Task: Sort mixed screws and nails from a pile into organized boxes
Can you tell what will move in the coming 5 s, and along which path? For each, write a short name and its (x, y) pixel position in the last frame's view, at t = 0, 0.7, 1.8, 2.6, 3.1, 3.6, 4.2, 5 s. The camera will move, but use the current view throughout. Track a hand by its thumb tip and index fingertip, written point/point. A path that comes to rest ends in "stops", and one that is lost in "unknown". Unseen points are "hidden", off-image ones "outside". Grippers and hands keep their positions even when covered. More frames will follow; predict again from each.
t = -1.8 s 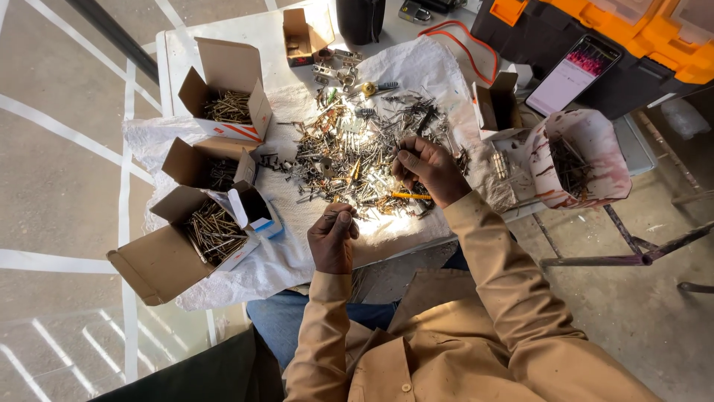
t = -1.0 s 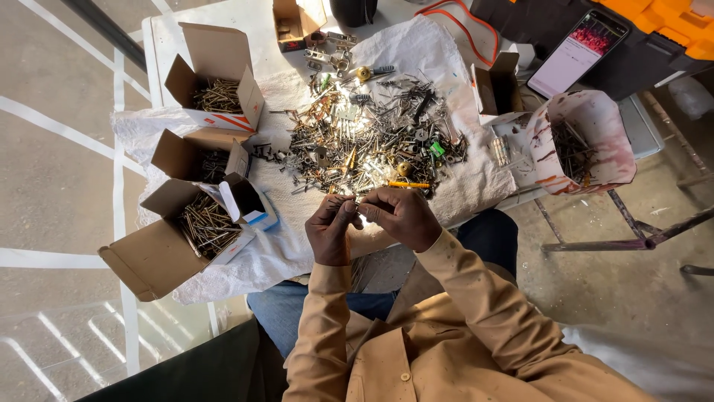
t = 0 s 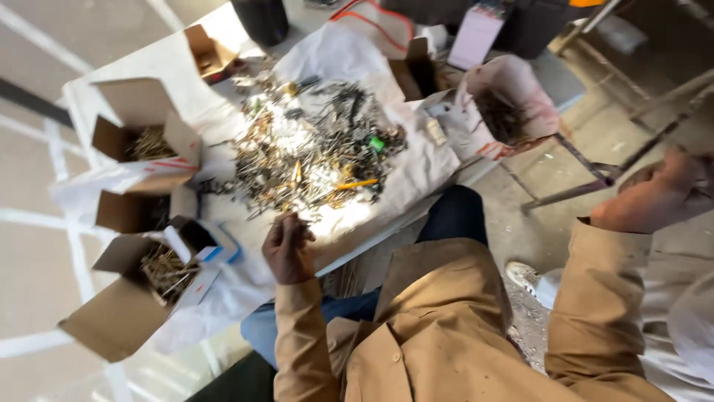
small bunch of nails: (290, 218) (301, 222) (314, 220) (479, 99) hidden hidden hidden hidden
left hand: (290, 222)/(293, 217) (294, 217)/(297, 213) (308, 220)/(311, 214) (309, 217)/(316, 219) (326, 223)/(328, 223) (321, 224)/(324, 223) stops
right hand: (667, 157)/(686, 157) (312, 222)/(313, 224) (321, 226)/(321, 227) (464, 122)/(466, 120) (322, 189)/(317, 179) (289, 190)/(284, 181) (280, 145)/(291, 149) (287, 176)/(294, 175)

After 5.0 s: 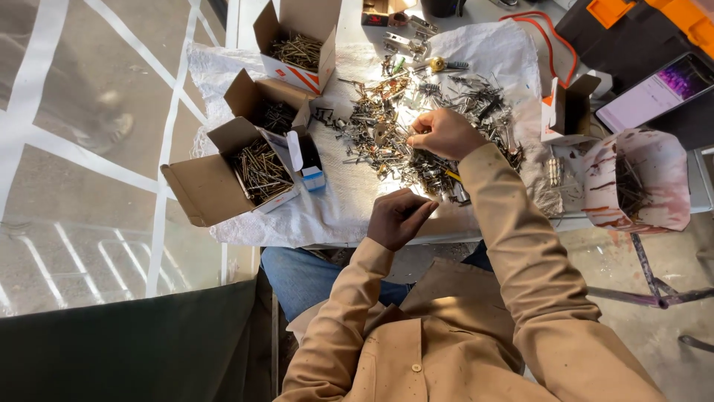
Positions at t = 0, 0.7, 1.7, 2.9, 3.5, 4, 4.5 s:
small bunch of nails: hidden (435, 144) (443, 132) (407, 167) (413, 187) (400, 189) (395, 190)
left hand: (434, 202)/(434, 204) (435, 202)/(436, 204) (433, 200)/(435, 202) (399, 174)/(401, 169) (403, 181)/(400, 184) (389, 189)/(391, 191) (381, 185)/(383, 186)
right hand: (412, 143)/(417, 146) (437, 144)/(431, 138) (446, 131)/(438, 124) (415, 164)/(404, 157) (430, 180)/(421, 168) (417, 192)/(406, 163) (409, 194)/(408, 170)

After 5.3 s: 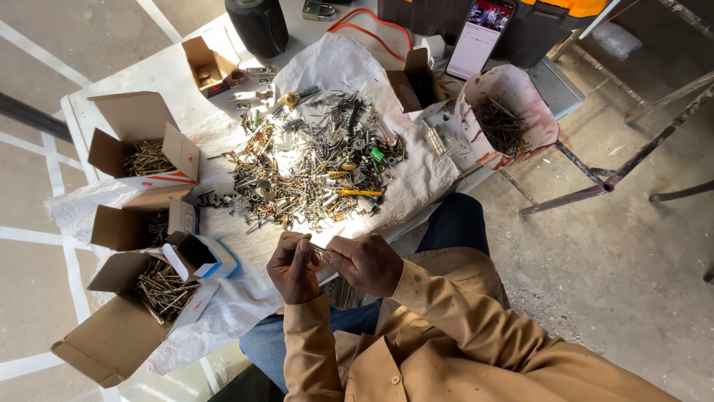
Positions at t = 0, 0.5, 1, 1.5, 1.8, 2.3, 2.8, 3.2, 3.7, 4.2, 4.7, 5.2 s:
small bunch of nails: (317, 248) (323, 246) (378, 206) hidden hidden hidden hidden hidden hidden hidden hidden hidden
left hand: (305, 240)/(309, 241) (314, 240)/(306, 228) (311, 239)/(307, 228) (316, 237)/(317, 230) (317, 228)/(316, 224) (277, 236)/(284, 261) (277, 235)/(280, 265) (281, 233)/(284, 262) (271, 237)/(274, 239) (258, 237)/(270, 245) (262, 234)/(266, 237) (269, 236)/(270, 239)
right hand: (326, 247)/(333, 260) (333, 244)/(340, 259) (377, 208)/(377, 221) (513, 121)/(527, 107) (420, 181)/(418, 179) (308, 198)/(303, 196) (306, 173)/(304, 169) (313, 156)/(314, 155) (289, 232)/(283, 227) (310, 179)/(310, 177) (303, 189)/(298, 181) (275, 234)/(270, 233)

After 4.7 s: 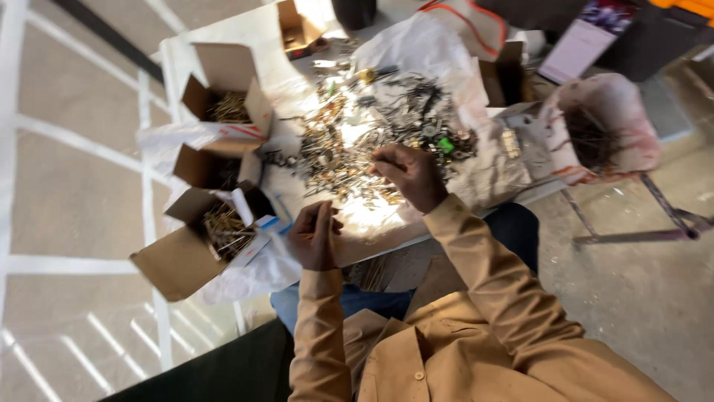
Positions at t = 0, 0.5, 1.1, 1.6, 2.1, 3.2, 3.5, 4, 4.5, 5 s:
right hand: (375, 167)/(372, 159) (340, 205)/(336, 203) (393, 142)/(392, 136) (384, 125)/(386, 122) (382, 128)/(387, 125) (367, 170)/(366, 167) (361, 172)/(359, 169) (330, 214)/(326, 210) (329, 219)/(328, 217) (365, 175)/(365, 170)

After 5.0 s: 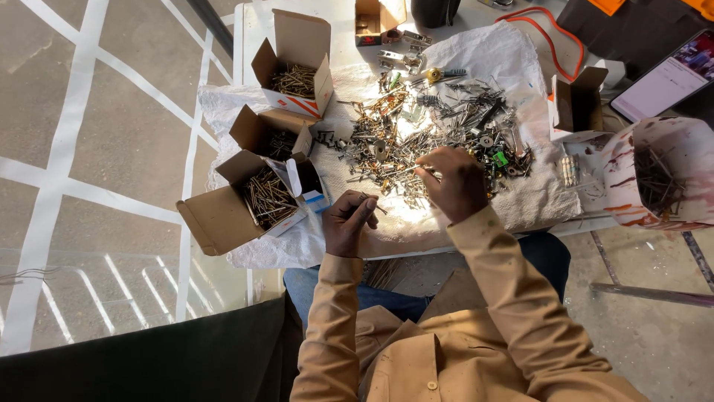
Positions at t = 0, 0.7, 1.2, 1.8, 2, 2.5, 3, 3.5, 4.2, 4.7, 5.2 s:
small bunch of dark nails: (376, 207) (380, 206) (380, 205) (384, 203) (388, 209) (383, 208) (385, 205) (393, 213) hidden hidden hidden
left hand: (374, 200)/(374, 206) (385, 201)/(382, 203) (383, 200)/(380, 201) (388, 203)/(383, 209) (392, 208)/(387, 214) (393, 209)/(388, 215) (391, 208)/(386, 214) (388, 209)/(382, 215) (394, 207)/(395, 211) (403, 205)/(401, 211) (400, 206)/(398, 210)
right hand: (417, 173)/(418, 168) (419, 172)/(421, 166) (411, 173)/(413, 174) (390, 209)/(387, 211) (392, 214)/(390, 214) (412, 207)/(417, 203) (396, 211)/(396, 209) (393, 210)/(389, 208) (612, 181)/(605, 182) (535, 172)/(541, 166) (410, 169)/(431, 142)

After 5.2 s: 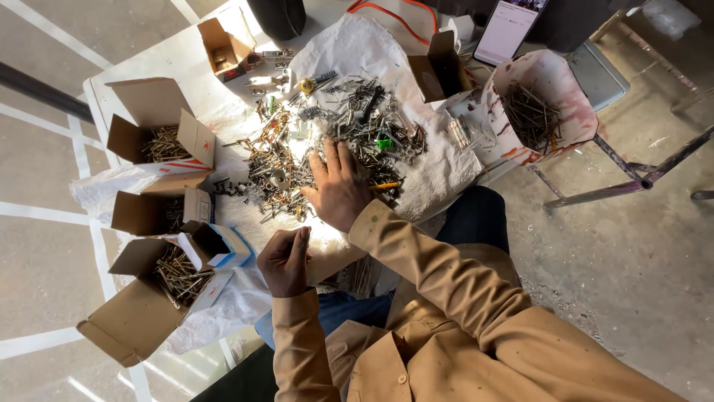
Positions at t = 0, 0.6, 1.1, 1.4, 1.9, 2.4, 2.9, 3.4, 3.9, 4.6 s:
thin metal nail: hidden hidden hidden hidden (295, 213) (287, 236) stops
left hand: (306, 229)/(307, 233) (303, 229)/(306, 235) (301, 231)/(304, 236) (301, 230)/(304, 236) (292, 229)/(290, 221) (282, 230)/(288, 239) stops
right hand: (305, 187)/(315, 154) (357, 150)/(359, 149) (330, 146)/(325, 132) (326, 155)/(327, 151) (299, 193)/(300, 194) (320, 168)/(317, 167) (318, 172)/(322, 160) (363, 101)/(366, 89) (365, 110)/(369, 105) (342, 159)/(342, 157)

